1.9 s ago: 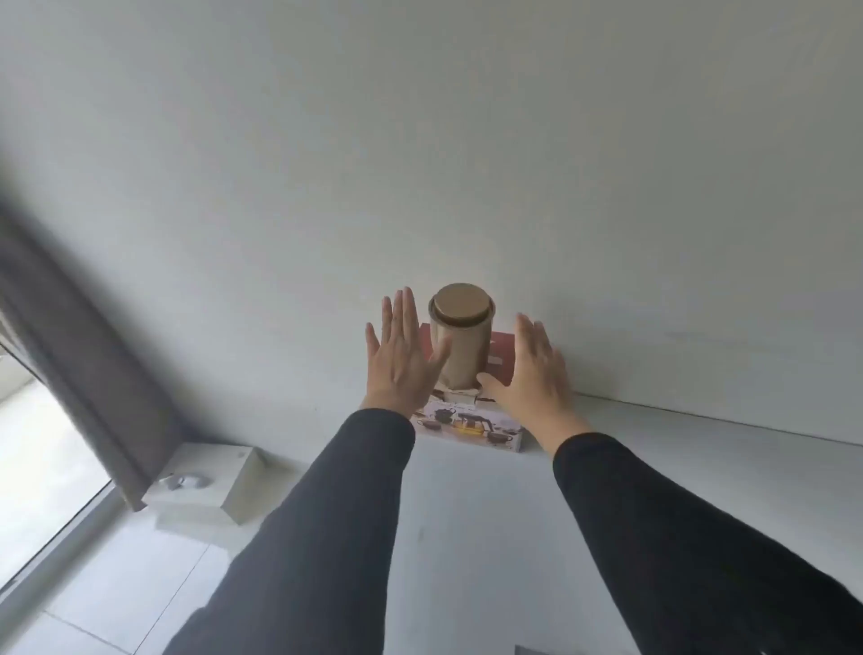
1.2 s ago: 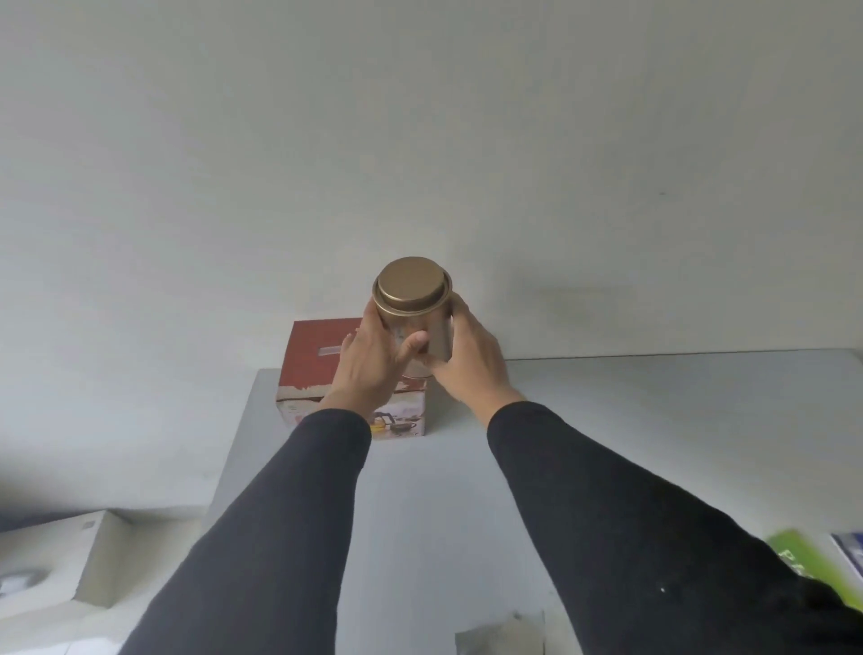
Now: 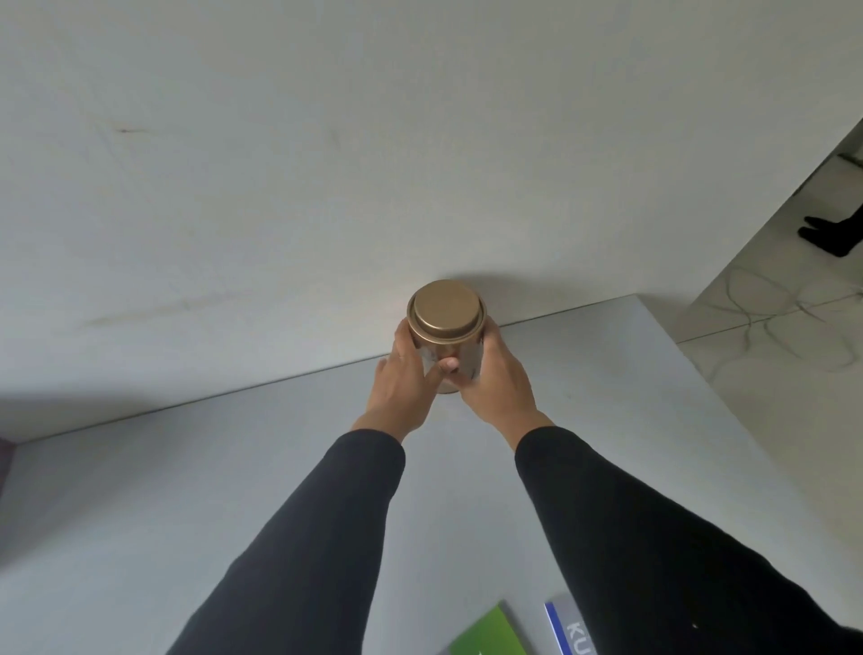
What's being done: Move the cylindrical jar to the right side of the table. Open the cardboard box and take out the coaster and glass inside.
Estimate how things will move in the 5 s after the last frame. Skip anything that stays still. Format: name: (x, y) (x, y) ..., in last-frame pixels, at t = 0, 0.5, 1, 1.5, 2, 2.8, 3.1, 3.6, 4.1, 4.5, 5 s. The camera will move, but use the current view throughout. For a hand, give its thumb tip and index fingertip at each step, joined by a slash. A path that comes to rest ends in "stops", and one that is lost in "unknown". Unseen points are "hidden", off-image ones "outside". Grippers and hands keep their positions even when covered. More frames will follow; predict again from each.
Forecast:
red cardboard box: (5, 466) (5, 466) (5, 466) (5, 466) (5, 466) outside outside outside outside outside outside
left hand: (457, 354)/(419, 315) (442, 378)/(393, 334) (242, 451)/(172, 370) outside outside outside outside outside outside outside outside
right hand: (440, 366)/(470, 316) (437, 386)/(490, 340) (300, 458)/(391, 378) outside outside outside outside outside outside outside outside

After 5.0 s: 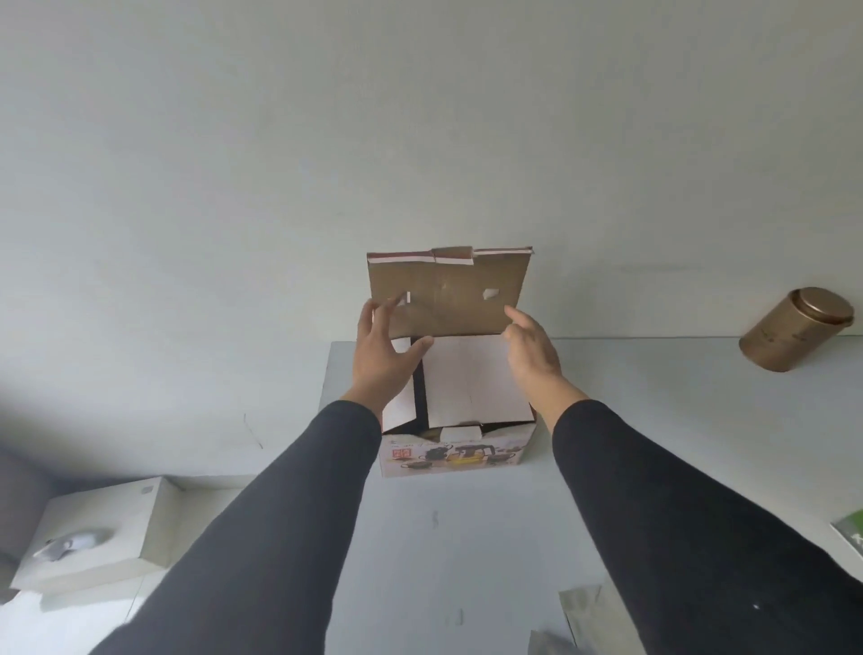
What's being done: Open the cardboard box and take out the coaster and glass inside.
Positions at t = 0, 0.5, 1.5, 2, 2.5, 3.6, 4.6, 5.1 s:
round wooden coaster: hidden hidden (489, 382) (484, 379) (479, 378) (478, 377) (716, 346) (717, 366)
round wooden coaster: hidden hidden hidden hidden hidden hidden (614, 341) (645, 362)
left hand: (431, 333)/(402, 291) (414, 340)/(385, 293) (416, 409)/(390, 398) (448, 417)/(442, 379) (438, 420)/(452, 413) (442, 414)/(448, 403) (581, 329)/(574, 305) (624, 358)/(615, 344)
right hand: (513, 329)/(507, 305) (454, 370)/(457, 360) (550, 401)/(569, 413) (472, 402)/(488, 341) (464, 414)/(480, 345) (462, 409)/(474, 344) (682, 376)/(714, 305) (699, 385)/(712, 338)

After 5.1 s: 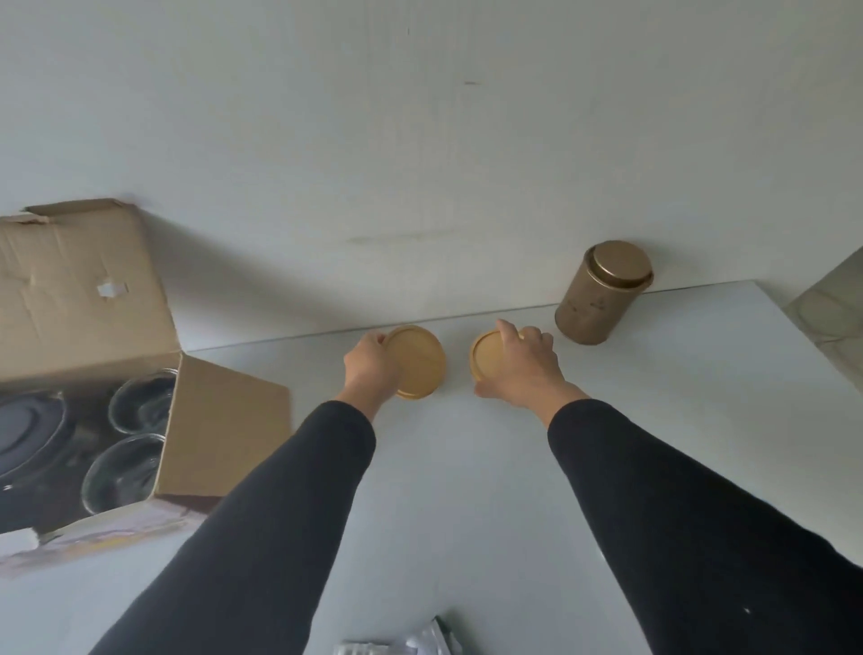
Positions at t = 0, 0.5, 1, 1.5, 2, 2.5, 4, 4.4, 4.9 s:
round wooden coaster: (499, 358) (478, 348) (473, 344) (485, 356) stops
glass cup with black handle: (125, 475) (125, 475) (125, 475) (125, 475) (125, 475) (122, 470) (492, 422) (501, 415) (502, 412)
left hand: (381, 361)/(385, 339) (415, 344)/(386, 322) (435, 373)/(409, 325) (363, 350)/(330, 293) (42, 469)/(21, 407) (64, 514)/(6, 431) (391, 503)/(338, 448) (391, 504)/(343, 441) (394, 507)/(345, 442)
right hand: (475, 386)/(501, 320) (460, 374)/(474, 314) (457, 370)/(454, 322) (419, 348)/(433, 291) (114, 458)/(170, 406) (78, 507)/(157, 443) (456, 440)/(508, 397) (469, 433)/(517, 398) (471, 431)/(531, 372)

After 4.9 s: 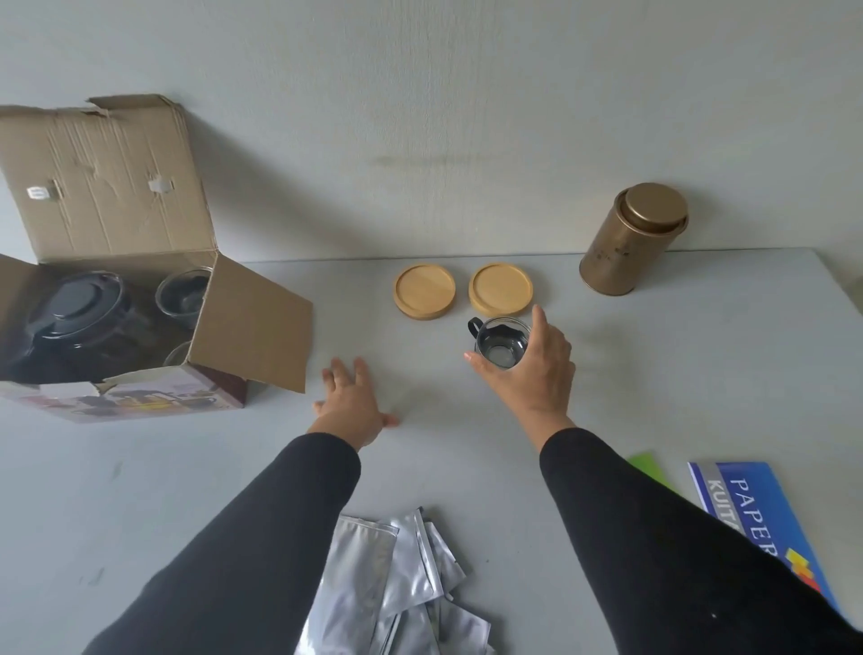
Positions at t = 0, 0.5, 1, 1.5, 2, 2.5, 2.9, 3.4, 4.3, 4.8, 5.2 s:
glass cup with black handle: (183, 296) (183, 296) (182, 295) (162, 271) (339, 313) (407, 351) stops
glass cup with black handle: (178, 355) (178, 355) (178, 355) (178, 355) (178, 355) (178, 355) (178, 355) (178, 355) (165, 359) (162, 300) (449, 411)
left hand: (390, 416)/(353, 354) (220, 310)/(214, 269) (137, 337)/(87, 273) (133, 335)/(90, 275) (278, 357)/(279, 292) (350, 420)/(317, 368) (351, 420)/(318, 368) (196, 437)/(179, 439) (183, 450)/(94, 423) (211, 441)/(153, 422) (375, 461)/(298, 418)
right hand: (468, 354)/(537, 307) (310, 298)/(353, 255) (155, 317)/(198, 267) (125, 298)/(182, 242) (299, 328)/(363, 276) (374, 370)/(426, 322) (373, 345)/(428, 306) (128, 320)/(153, 307) (134, 365)/(166, 337) (111, 312)/(179, 262) (405, 426)/(467, 380)

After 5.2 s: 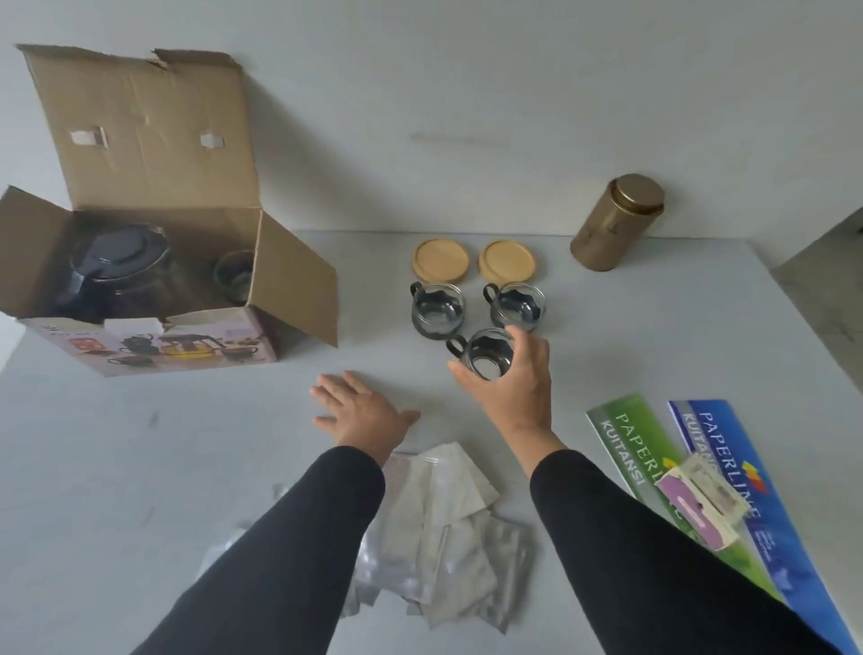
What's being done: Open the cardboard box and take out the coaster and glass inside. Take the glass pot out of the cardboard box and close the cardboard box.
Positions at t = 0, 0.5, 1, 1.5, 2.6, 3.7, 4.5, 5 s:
glass cup with black handle: (488, 354) (529, 362) (542, 362) stops
glass cup with black handle: (236, 275) (236, 275) (236, 275) (245, 280) (229, 218) (455, 369) (462, 370) (462, 370)
left hand: (414, 405)/(338, 369) (417, 409)/(343, 367) (371, 398)/(296, 386) (239, 418)/(129, 393) (231, 416)/(135, 381) (287, 427)/(212, 387) outside (6, 268)/(5, 288)
right hand: (451, 366)/(503, 328) (503, 368)/(549, 341) (483, 309)/(506, 285) (201, 260)/(211, 227) (164, 248)/(215, 188) (432, 389)/(462, 339) (222, 288)/(229, 291) (51, 277)/(101, 281)

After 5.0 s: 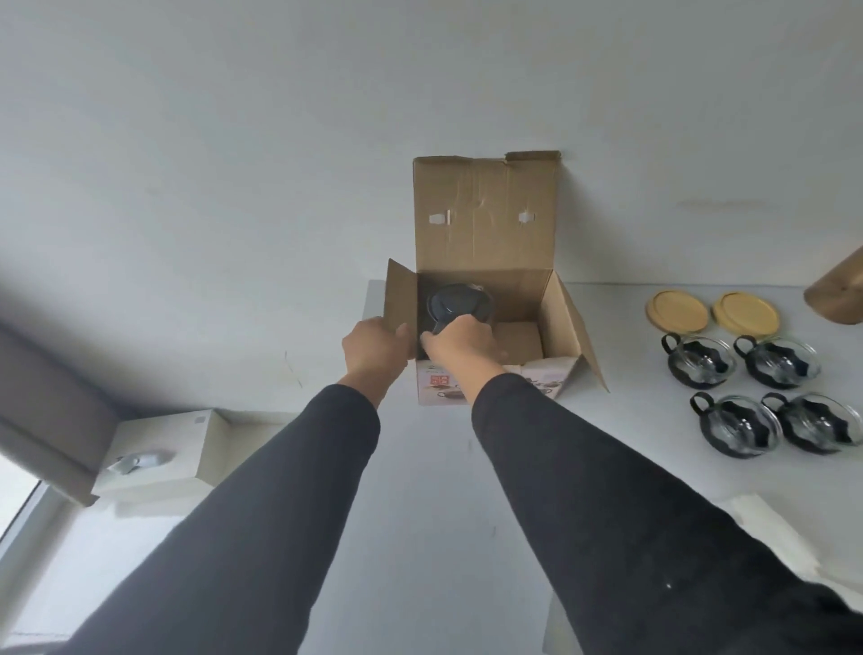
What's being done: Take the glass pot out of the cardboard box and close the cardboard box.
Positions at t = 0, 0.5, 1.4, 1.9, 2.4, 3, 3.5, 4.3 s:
red cardboard box: (487, 324) (479, 326) (472, 324) (472, 324) (472, 324) (472, 324) (443, 340) (439, 346)
glass teapot with black lid: (458, 312) (471, 305) (646, 260) (643, 326) (636, 327) stops
left hand: (401, 324)/(404, 340) (397, 323)/(396, 336) (534, 347)/(517, 328) (534, 351)/(500, 376) (560, 358)/(503, 384) (509, 345)/(483, 341) (354, 372)/(336, 329) (375, 317)/(363, 307)
right hand: (427, 331)/(444, 333) (450, 317)/(458, 333) (658, 260)/(669, 291) (655, 331)/(660, 350) (652, 339)/(661, 355) (638, 346)/(638, 372) (505, 372)/(519, 386) (501, 314)/(506, 315)

